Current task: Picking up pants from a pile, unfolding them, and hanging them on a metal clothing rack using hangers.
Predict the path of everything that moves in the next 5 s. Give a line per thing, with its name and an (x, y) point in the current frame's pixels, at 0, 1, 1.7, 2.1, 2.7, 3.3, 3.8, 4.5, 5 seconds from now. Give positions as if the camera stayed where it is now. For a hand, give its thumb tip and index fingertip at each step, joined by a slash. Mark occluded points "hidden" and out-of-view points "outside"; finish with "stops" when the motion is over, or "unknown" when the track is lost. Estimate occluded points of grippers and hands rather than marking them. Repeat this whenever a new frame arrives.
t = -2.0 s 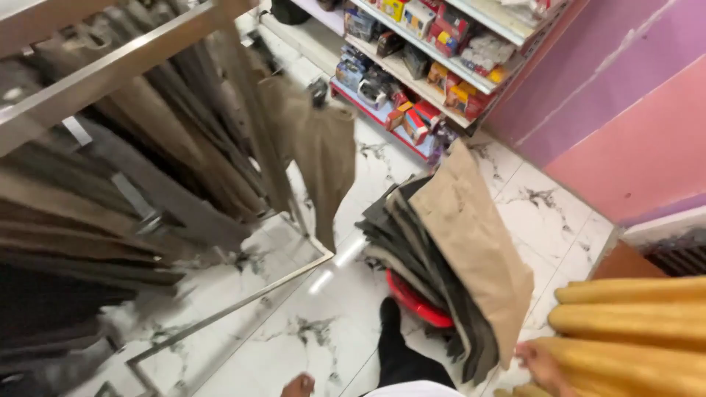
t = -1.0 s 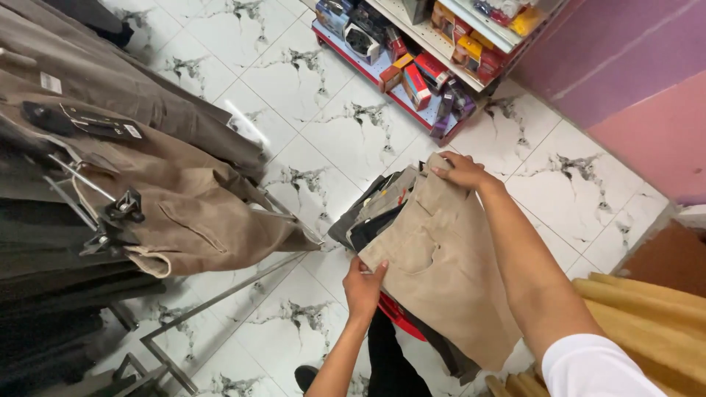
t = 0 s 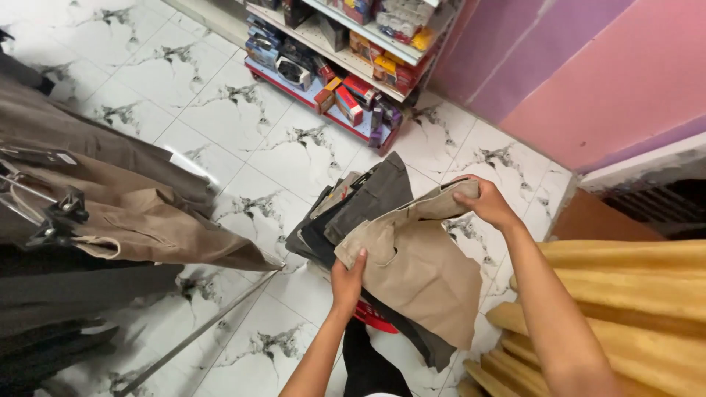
beige pants: (419, 265) (400, 380) outside outside outside outside outside outside outside
left hand: (365, 247)/(356, 242) outside outside outside outside outside outside outside outside
right hand: (451, 198)/(451, 185) outside/(496, 396) outside/(224, 381) outside outside outside outside outside outside

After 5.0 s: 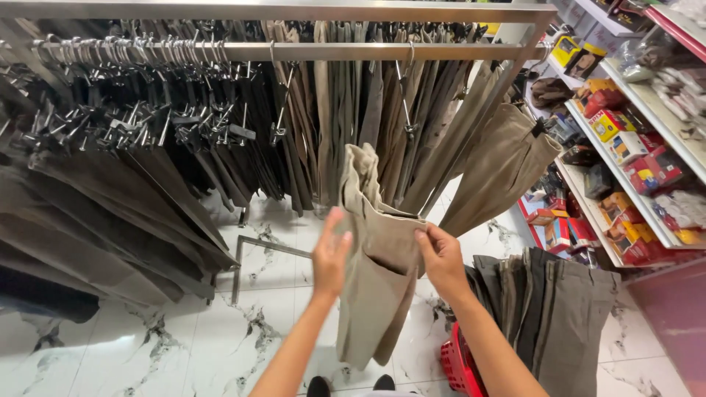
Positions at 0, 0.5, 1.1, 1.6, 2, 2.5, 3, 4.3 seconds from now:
beige pants: (377, 259) (386, 273) (379, 243) (372, 238) (377, 239) (387, 241) (368, 232) (387, 276)
left hand: (347, 232)/(342, 211) (330, 241)/(321, 209) (374, 232)/(370, 228) (359, 236)/(364, 234) (307, 226)/(321, 231) (349, 229)/(362, 241) (360, 242)/(384, 220) (329, 249)/(332, 232)
right hand: (420, 234)/(411, 227) (477, 212)/(467, 206) (388, 263)/(389, 244) (384, 253)/(383, 237) (445, 233)/(437, 224) (424, 234)/(417, 235) (389, 240)/(392, 217) (471, 225)/(461, 212)

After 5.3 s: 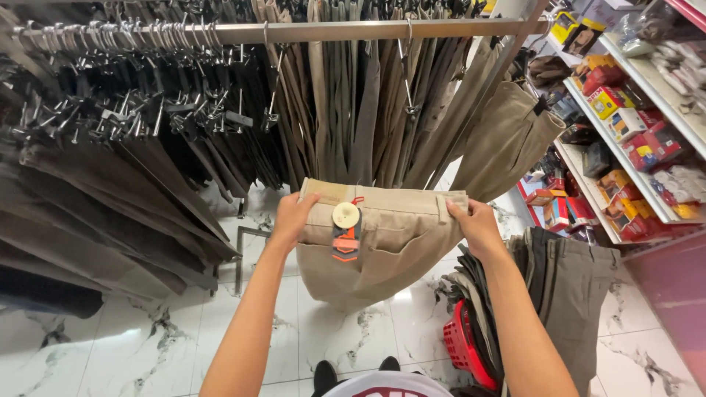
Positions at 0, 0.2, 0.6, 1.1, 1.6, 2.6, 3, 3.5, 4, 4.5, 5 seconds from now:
beige pants: (377, 237) (376, 248) (367, 258) (359, 230) (362, 275) (355, 276) (362, 232) (357, 251) (358, 270) (331, 225) (338, 209)
left hand: (323, 193)/(317, 193) (332, 205)/(318, 202) (329, 222)/(322, 210) (310, 279)/(317, 272) (306, 232)/(303, 228) (303, 252)/(295, 261) (303, 190)/(300, 185) (299, 297)/(318, 274) (293, 248)/(284, 243) (353, 241)/(354, 227) (373, 237)/(364, 219)
right hand: (443, 200)/(447, 199) (441, 200)/(441, 199) (429, 212)/(427, 212) (437, 265)/(429, 259) (421, 218)/(415, 218) (430, 237)/(415, 234) (437, 181)/(425, 172) (438, 267)/(429, 266) (422, 226)/(418, 227) (381, 225)/(379, 227) (369, 240)/(366, 231)

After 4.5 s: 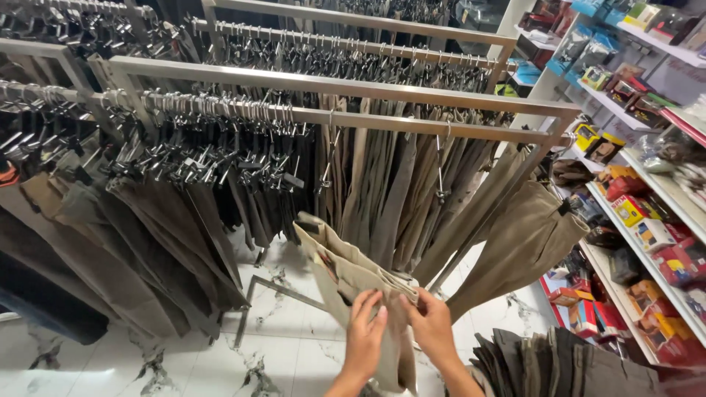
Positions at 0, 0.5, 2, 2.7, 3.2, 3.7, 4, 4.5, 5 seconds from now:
beige pants: (355, 287) (365, 273) (385, 316) (377, 347) (378, 311) (364, 328) (375, 359) (389, 293) (385, 358)
left hand: (375, 307)/(377, 293) (395, 306)/(387, 286) (338, 282)/(336, 276) (323, 342)/(331, 332) (337, 265)/(332, 268) (298, 370)/(328, 356) (323, 339)/(309, 331) (317, 271)/(330, 263) (325, 341)/(326, 332)
right hand: (404, 295)/(402, 297) (390, 309)/(387, 299) (458, 292)/(447, 286) (457, 351)/(434, 338) (456, 279)/(437, 258) (466, 384)/(433, 366) (455, 336)/(437, 327) (477, 307)/(480, 295) (465, 356)/(447, 342)

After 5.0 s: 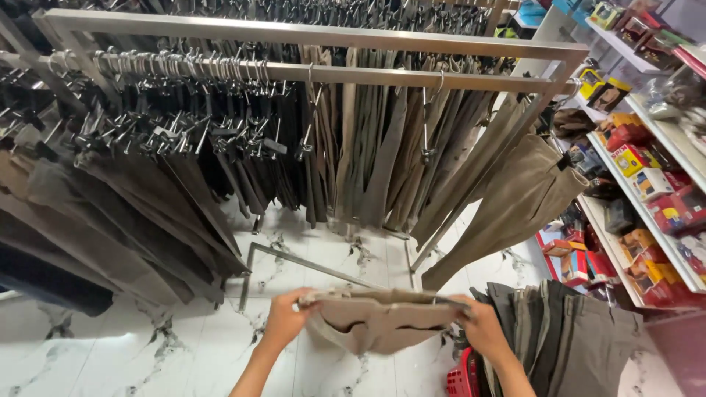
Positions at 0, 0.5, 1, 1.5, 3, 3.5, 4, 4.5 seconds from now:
beige pants: (381, 320) (390, 323) (405, 284) (380, 272) (333, 259) (377, 262) (390, 262) (406, 256)
left hand: (320, 307)/(321, 298) (336, 275)/(331, 275) (340, 264)/(332, 262) (321, 237)/(297, 226) (284, 219)/(292, 208) (337, 239)/(324, 236) (330, 227)/(325, 228) (355, 234)/(351, 231)
right hand: (459, 313)/(442, 301) (468, 292)/(461, 284) (479, 267)/(479, 261) (443, 247)/(446, 244) (414, 243)/(416, 236) (430, 235)/(427, 231) (469, 226)/(464, 225) (480, 224)/(477, 219)

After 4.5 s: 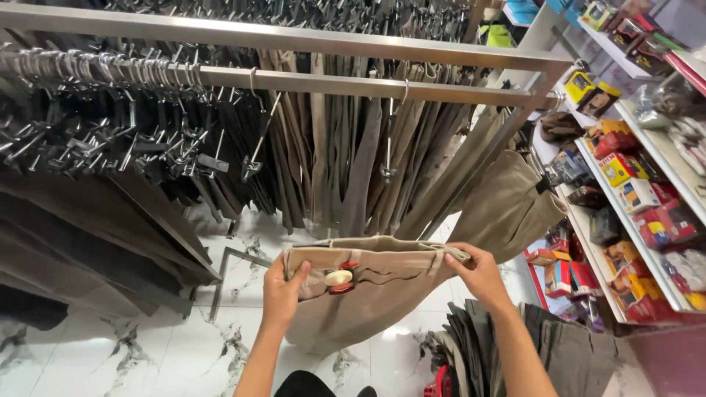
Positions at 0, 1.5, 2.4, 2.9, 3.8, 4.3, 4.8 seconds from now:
beige pants: (364, 287) (333, 268) (310, 281) (319, 303) (313, 297) (316, 301) (317, 281)
metal clip hanger with black clips: (389, 138) (394, 125) (367, 260) (353, 255) (332, 263) (344, 269) (362, 248)
left hand: (308, 261)/(305, 256) (301, 263)/(299, 257) (297, 269)/(300, 257) (310, 282)/(306, 266) (310, 265)/(309, 263) (307, 260)/(309, 256) (298, 257)/(301, 258)
right hand: (447, 251)/(444, 245) (430, 82)/(421, 93) (393, 221)/(387, 227) (387, 218)/(385, 223) (317, 250)/(310, 230) (328, 245)/(328, 226) (377, 210)/(374, 197)

